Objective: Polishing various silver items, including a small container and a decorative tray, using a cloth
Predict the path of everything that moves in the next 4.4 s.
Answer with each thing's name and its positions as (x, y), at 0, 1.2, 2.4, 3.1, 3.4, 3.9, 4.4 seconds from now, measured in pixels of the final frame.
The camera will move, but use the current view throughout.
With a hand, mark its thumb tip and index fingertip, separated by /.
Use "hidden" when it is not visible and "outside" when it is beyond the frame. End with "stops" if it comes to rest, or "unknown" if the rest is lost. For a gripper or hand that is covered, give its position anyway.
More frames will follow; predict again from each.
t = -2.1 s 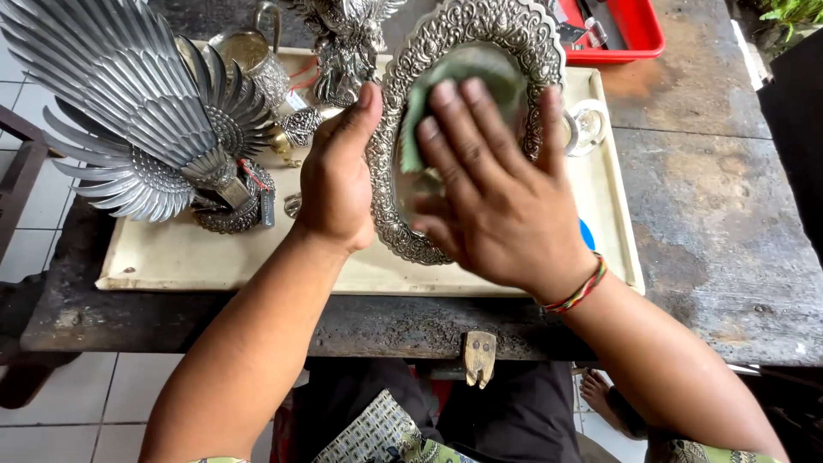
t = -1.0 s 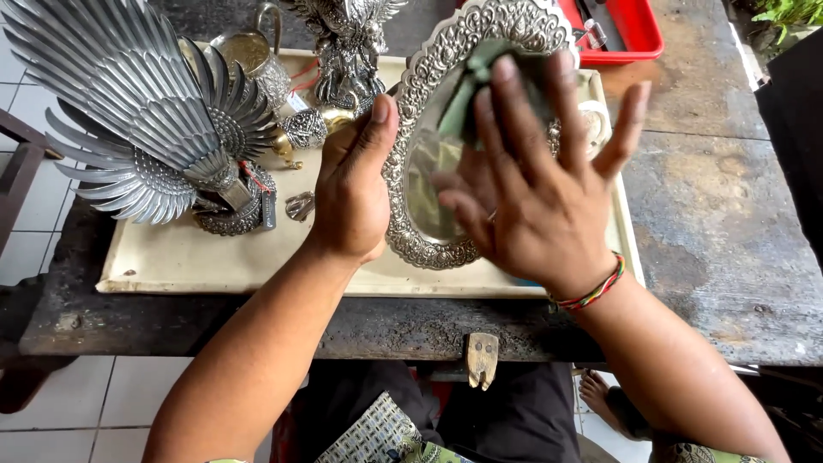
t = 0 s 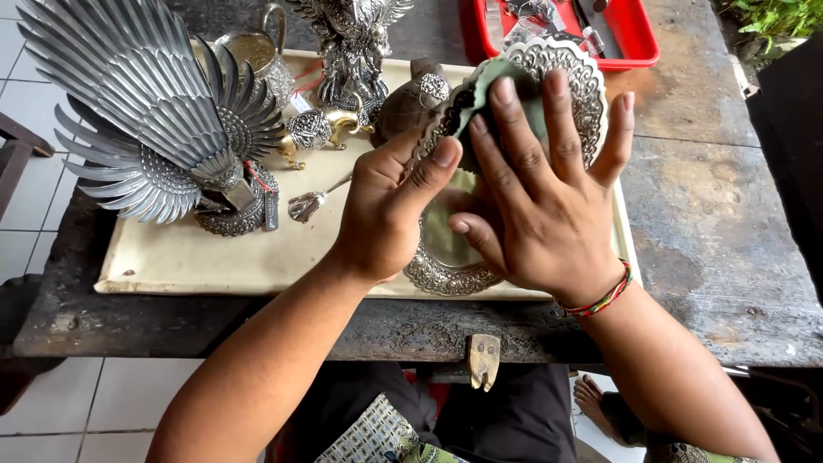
ornate oval silver tray: (502, 167) (507, 184) (524, 174) (511, 209) (559, 165) (548, 150) (572, 141)
green polishing cloth: (504, 109) (490, 113) (477, 143) (512, 145) (479, 187) (518, 140) (505, 192)
left hand: (453, 146)/(483, 115) (455, 158)/(487, 140) (457, 127)/(463, 87) (487, 121)/(409, 170) (469, 182)/(467, 138) (487, 134)/(424, 169) (498, 183)/(451, 165)
right hand: (450, 227)/(467, 119) (455, 227)/(465, 123) (619, 145)/(609, 195) (588, 178)/(605, 223) (652, 132)/(650, 187) (630, 144)/(637, 204) (667, 134)/(658, 197)

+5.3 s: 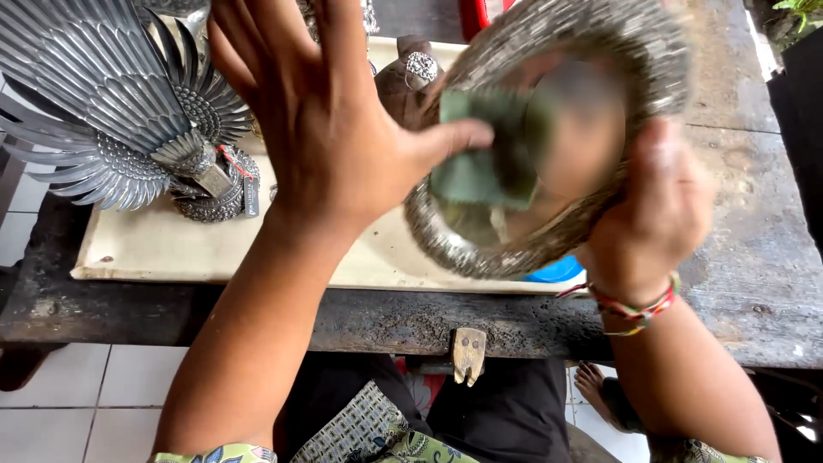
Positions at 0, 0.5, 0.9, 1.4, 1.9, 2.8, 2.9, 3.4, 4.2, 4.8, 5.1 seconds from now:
ornate oval silver tray: (547, 132) (556, 135) (595, 117) (667, 80) (542, 119) (680, 88) (652, 84) (644, 94) (605, 101) (533, 159) (526, 235)
green polishing cloth: (491, 145) (537, 115) (569, 171) (572, 165) (573, 59) (554, 180) (554, 132) (514, 190) (505, 158) (494, 233) (438, 253)
left hand: (497, 135)/outside (546, 151)/(533, 155) (579, 338)/(619, 207) (589, 314)/(609, 187) (607, 280)/(618, 103) (575, 323)/(583, 193) (566, 276)/(566, 149) (520, 330)/(532, 214) (526, 308)/(521, 172) (499, 273)/(511, 257) (480, 263)/(495, 243)
right hand: (663, 137)/(625, 184) (666, 125)/(631, 186) (728, 114)/(648, 132) outside/(774, 68) (660, 136)/(629, 192) outside/(741, 82) (788, 109)/(706, 103) (797, 93)/(718, 71) (737, 110)/(683, 155) (642, 93)/(625, 41) (769, 188)/(655, 40)

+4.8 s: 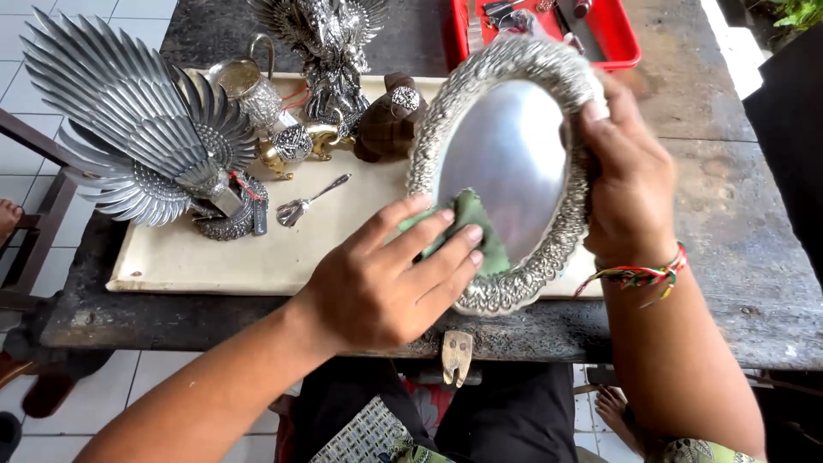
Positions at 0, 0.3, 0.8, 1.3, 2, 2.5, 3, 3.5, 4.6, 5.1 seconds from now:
ornate oval silver tray: (505, 174) (462, 222) (420, 191) (422, 191) (424, 170) (476, 142) (501, 117) (506, 117) (447, 66) (427, 62)
green polishing cloth: (460, 234) (393, 240) hidden hidden (316, 126) (312, 73) (484, 200) (482, 191) (476, 137) (429, 160)
small silver container: hidden (514, 141) (514, 141) (560, 143) hidden hidden hidden hidden hidden (523, 142)
left hand: (465, 268)/(478, 255) (427, 247)/(439, 230) (389, 209)/(382, 173) (390, 197)/(383, 163) (386, 148)/(383, 117) (308, 154)/(302, 94) (527, 327)/(539, 215) (494, 221)/(519, 204) (293, 98)/(322, 151) (277, 88)/(325, 131)
right hand: (589, 111)/(576, 69) (653, 176)/(579, 68) (501, 250)/(481, 170) (541, 165)/(574, 116) (565, 201)/(571, 120) (568, 167)/(566, 205) (585, 161)/(581, 176) (598, 150)/(564, 145) (426, 235)/(472, 137) (390, 260)/(413, 171)

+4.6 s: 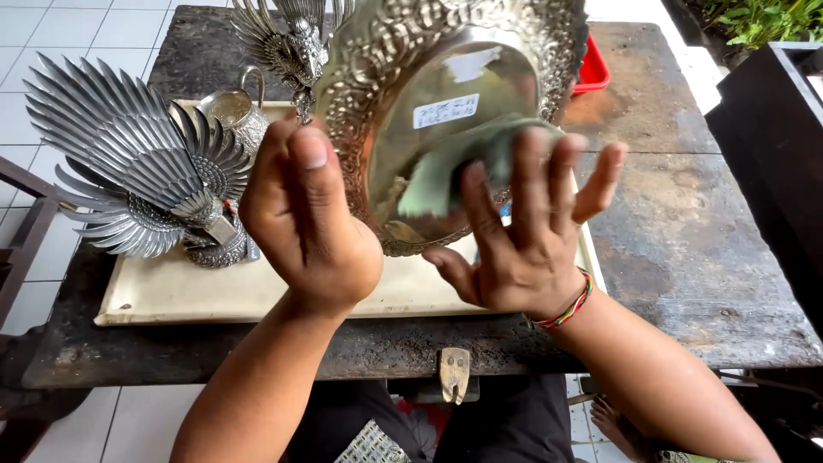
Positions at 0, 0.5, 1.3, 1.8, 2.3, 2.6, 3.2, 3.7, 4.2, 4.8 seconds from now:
ornate oval silver tray: (450, 109) (428, 104) (416, 87) (403, 58) (395, 57) (404, 68) (404, 78) (454, 116) (440, 129) (442, 177)
green polishing cloth: (473, 167) (426, 188) (463, 152) (434, 122) (396, 167) (418, 118) (385, 197) (415, 187) (432, 202) (427, 145)
left hand: (306, 143)/(331, 190) (288, 133)/(331, 169) (274, 127)/(322, 171) (244, 81)/(297, 125) (245, 67)/(289, 98) (267, 82)/(296, 105) (263, 110)/(289, 124) (317, 120)/(326, 174) (328, 104)/(345, 159) (365, 116)/(380, 109)
right hand: (428, 262)/(470, 168) (391, 287)/(411, 200) (409, 262)/(441, 166) (382, 241)/(410, 141) (362, 264)/(362, 190) (368, 241)/(389, 139) (381, 275)/(366, 216) (389, 272)/(387, 209) (407, 281)/(416, 208) (413, 284)/(413, 158)

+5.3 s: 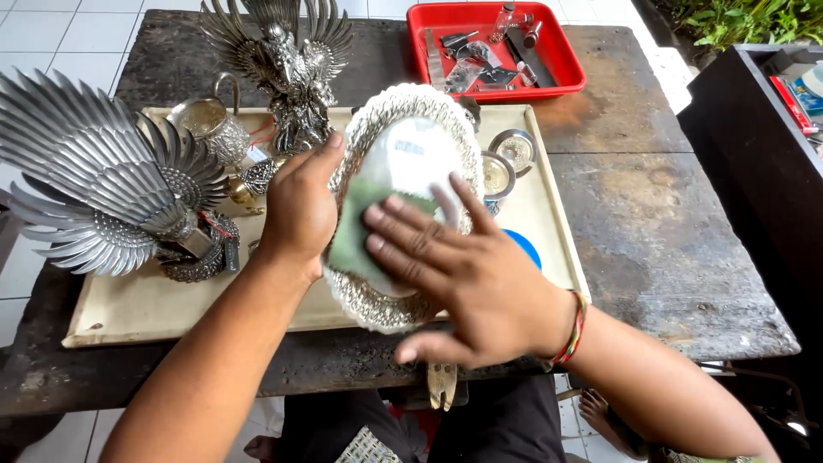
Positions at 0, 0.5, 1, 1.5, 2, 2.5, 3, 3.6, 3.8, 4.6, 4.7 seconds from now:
ornate oval silver tray: (404, 208) (397, 257) (400, 253) (404, 258) (406, 248) (423, 288) (423, 301) (478, 294) (420, 340) (456, 286) (452, 284)
green polishing cloth: (375, 231) (404, 161) (369, 220) (398, 179) (379, 243) (410, 284) (410, 322) (441, 377) (439, 323) (438, 309) (484, 324)
left hand: (335, 136)/(351, 136) (336, 179)/(369, 179) (328, 171)/(357, 211) (336, 172)/(385, 164) (365, 233)/(379, 205) (393, 268)/(395, 239) (448, 442)/(409, 321) outside/(432, 388) outside/(437, 321) (487, 436)/(430, 307) (505, 435)/(472, 324)
right hand: (401, 362)/(365, 240) (411, 280)/(402, 166) (390, 337)/(358, 239) (413, 264)/(388, 182) (410, 311)/(371, 250) (500, 237)/(474, 229) (508, 280)/(488, 315) (569, 276)/(540, 290) (493, 310)/(467, 308) (528, 316)/(510, 296) (536, 311)/(522, 296)

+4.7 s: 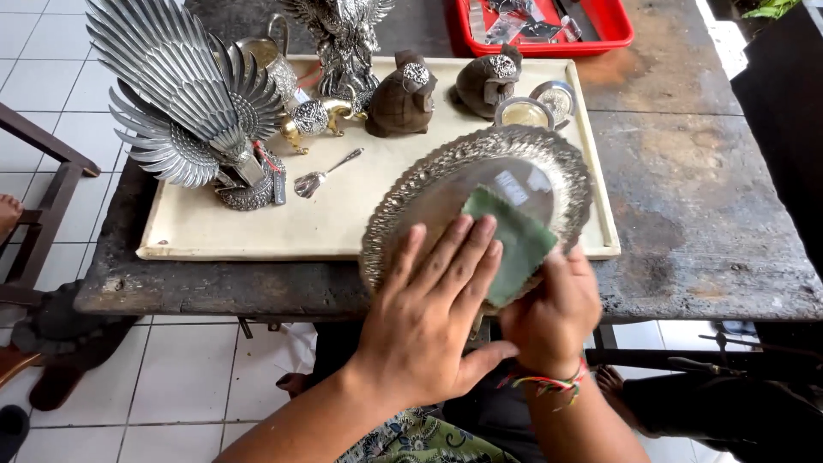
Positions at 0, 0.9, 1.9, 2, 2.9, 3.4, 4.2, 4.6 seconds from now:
ornate oval silver tray: (476, 221) (465, 254) (417, 223) (416, 230) (401, 218) (398, 228) (399, 226) (404, 231)
green polishing cloth: (504, 244) (441, 218) (376, 161) (377, 167) (367, 233) (366, 184) (379, 183) (383, 179)
left hand: (516, 345)/(493, 242) (433, 231)/(431, 198) (388, 164)/(393, 175) (377, 179)/(394, 173) (316, 146)/(373, 169) (313, 149)/(377, 144) (326, 162)/(380, 180) (360, 203)/(339, 166)
right hand: (555, 248)/(542, 235) (536, 240)/(524, 218) (452, 168)/(450, 179) (466, 177)/(461, 151) (380, 292)/(355, 250) (379, 238)/(357, 195) (384, 271)/(368, 198) (391, 269)/(374, 191)

